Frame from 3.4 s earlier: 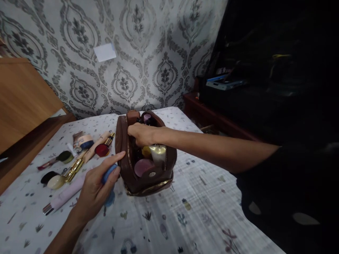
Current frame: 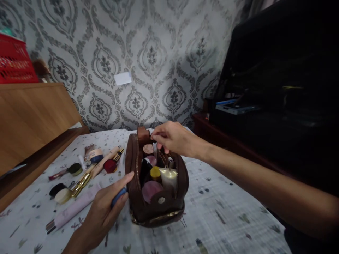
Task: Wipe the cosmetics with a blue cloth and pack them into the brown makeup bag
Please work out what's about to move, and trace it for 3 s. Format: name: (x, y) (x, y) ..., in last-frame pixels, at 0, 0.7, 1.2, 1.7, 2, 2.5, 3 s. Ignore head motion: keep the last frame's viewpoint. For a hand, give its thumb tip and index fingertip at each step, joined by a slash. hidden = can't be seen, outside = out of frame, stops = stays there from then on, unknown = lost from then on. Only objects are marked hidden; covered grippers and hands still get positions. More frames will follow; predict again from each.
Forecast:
blue cloth: (119, 195) (115, 201) (52, 213) (66, 211) (68, 220) (66, 229) (69, 215)
pink tube with silver cap: (73, 210) (73, 210) (73, 210) (73, 210) (76, 237) (84, 229) (89, 217)
left hand: (124, 194)/(131, 173) (119, 190)/(128, 173) (44, 182)/(55, 179) (70, 206)/(72, 204) (76, 216)/(77, 213) (76, 184)/(74, 191) (67, 182)/(77, 184)
right hand: (155, 140)/(155, 146) (158, 159)/(153, 163) (145, 218)/(175, 249) outside/(92, 228) (83, 244)/(86, 215) (91, 237)/(93, 218) (83, 235)/(90, 210)

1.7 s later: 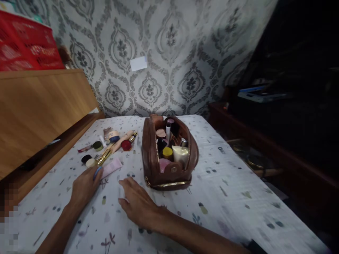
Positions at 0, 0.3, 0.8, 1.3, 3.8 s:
blue cloth: (97, 173) (100, 178) (101, 181) (103, 172) (113, 182)
pink tube with silver cap: (110, 168) (111, 184) (116, 180) (119, 173) (121, 179)
left hand: (100, 170)/(100, 169) (106, 176)/(105, 175) (105, 153)/(103, 158) (99, 150)/(106, 153) (116, 156)/(123, 159)
right hand: (120, 200)/(117, 185) (112, 194)/(112, 177) (117, 190)/(118, 179) (113, 187)/(115, 173) (124, 170)/(121, 172)

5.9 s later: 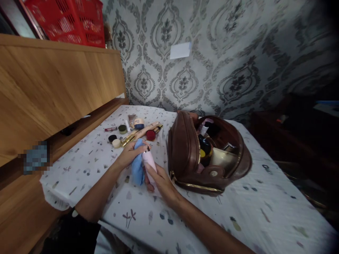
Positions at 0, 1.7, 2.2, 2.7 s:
blue cloth: (138, 166) (147, 169) (139, 173) (137, 178)
pink tube with silver cap: (150, 167) (154, 160) (151, 161) (152, 166)
left hand: (148, 146)/(148, 149) (158, 155)/(159, 154) (149, 147)/(147, 151) (153, 152)/(149, 158)
right hand: (146, 164)/(145, 172) (154, 159)/(151, 156) (153, 163)/(160, 147) (154, 165)/(153, 158)

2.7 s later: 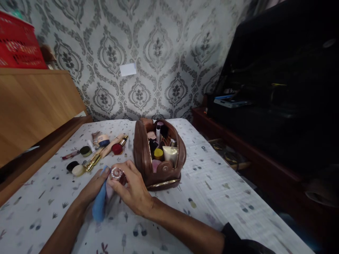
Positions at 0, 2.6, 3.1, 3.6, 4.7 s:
blue cloth: (100, 202) hidden (102, 197) hidden (144, 170)
pink tube with silver cap: (112, 183) (112, 177) (111, 167) hidden (156, 119)
right hand: (108, 182)/(108, 175) (124, 183)/(125, 180) (118, 188)/(118, 182) (148, 173)/(141, 165) (160, 112)/(159, 114)

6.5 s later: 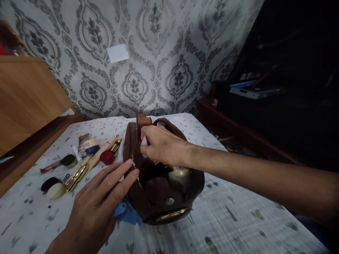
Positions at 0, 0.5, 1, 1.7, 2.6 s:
left hand: (105, 196)/(136, 173) (106, 196)/(137, 173) (109, 195)/(138, 174) (114, 194)/(138, 173) (112, 196)/(135, 176)
right hand: (145, 149)/(142, 146) (144, 145)/(142, 149) (137, 141)/(140, 139) (147, 149)/(145, 149) (147, 150)/(138, 141)

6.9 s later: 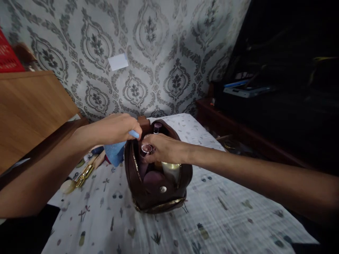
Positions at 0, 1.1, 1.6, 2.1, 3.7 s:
blue cloth: (116, 151) (115, 147) (114, 134) (114, 119) (116, 194)
slim black tube: hidden hidden (135, 135) (138, 107) hidden
left hand: (130, 136)/(136, 143) (137, 137)/(139, 141) (133, 122)/(134, 123) (123, 95)/(123, 94) (118, 177)/(134, 161)
right hand: (145, 160)/(150, 155) (141, 157)/(152, 155) (139, 158)/(149, 155) (142, 126)/(144, 124) (135, 145)/(140, 150)

